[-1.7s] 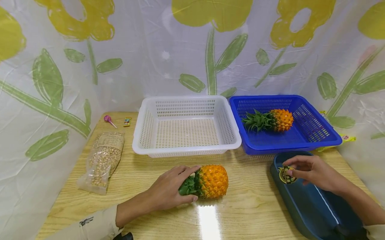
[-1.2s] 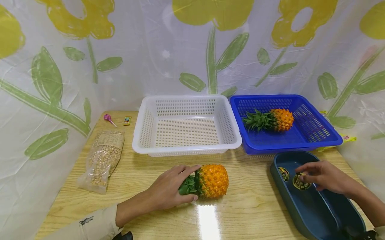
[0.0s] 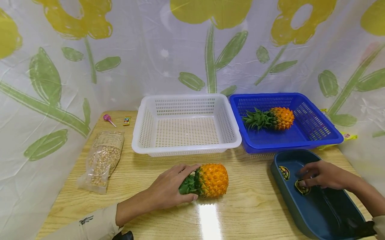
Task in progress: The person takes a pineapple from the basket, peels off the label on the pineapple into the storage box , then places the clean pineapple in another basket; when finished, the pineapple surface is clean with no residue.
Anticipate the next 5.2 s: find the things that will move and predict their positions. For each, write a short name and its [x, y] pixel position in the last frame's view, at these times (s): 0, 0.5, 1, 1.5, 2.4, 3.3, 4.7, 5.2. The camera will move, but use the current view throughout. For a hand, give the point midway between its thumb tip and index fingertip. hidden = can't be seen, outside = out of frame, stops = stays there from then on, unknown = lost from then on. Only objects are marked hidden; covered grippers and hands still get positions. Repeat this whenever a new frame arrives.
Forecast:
large pineapple: [205, 181] [205, 181] [205, 181] [205, 181] [205, 181] [204, 181] [207, 177] [218, 173]
left hand: [195, 179] [195, 179] [195, 179] [195, 179] [195, 179] [195, 179] [195, 177] [189, 163]
right hand: [294, 176] [292, 165] [272, 163] [251, 162] [219, 161] [203, 175] [206, 175] [217, 170]

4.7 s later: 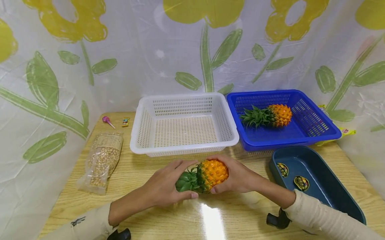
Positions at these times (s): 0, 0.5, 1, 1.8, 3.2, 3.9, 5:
large pineapple: [205, 176] [216, 171] [225, 165] [251, 147] [280, 113] [286, 116] [287, 118]
left hand: [193, 176] [186, 162] [174, 144] [169, 148] [169, 152] stops
right hand: [204, 173] [215, 169] [224, 163] [250, 142] [278, 110] [285, 112] [285, 113]

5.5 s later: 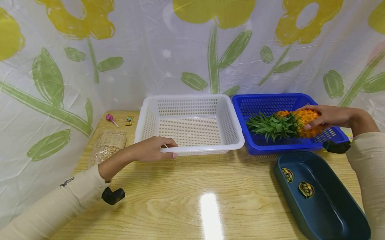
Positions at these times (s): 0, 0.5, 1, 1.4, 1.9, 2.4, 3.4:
large pineapple: [297, 124] [294, 119] [300, 127] [296, 129] [294, 131] [292, 132] [292, 135]
right hand: [295, 118] [293, 115] [299, 119] [296, 121] [294, 121] [292, 121] [292, 127]

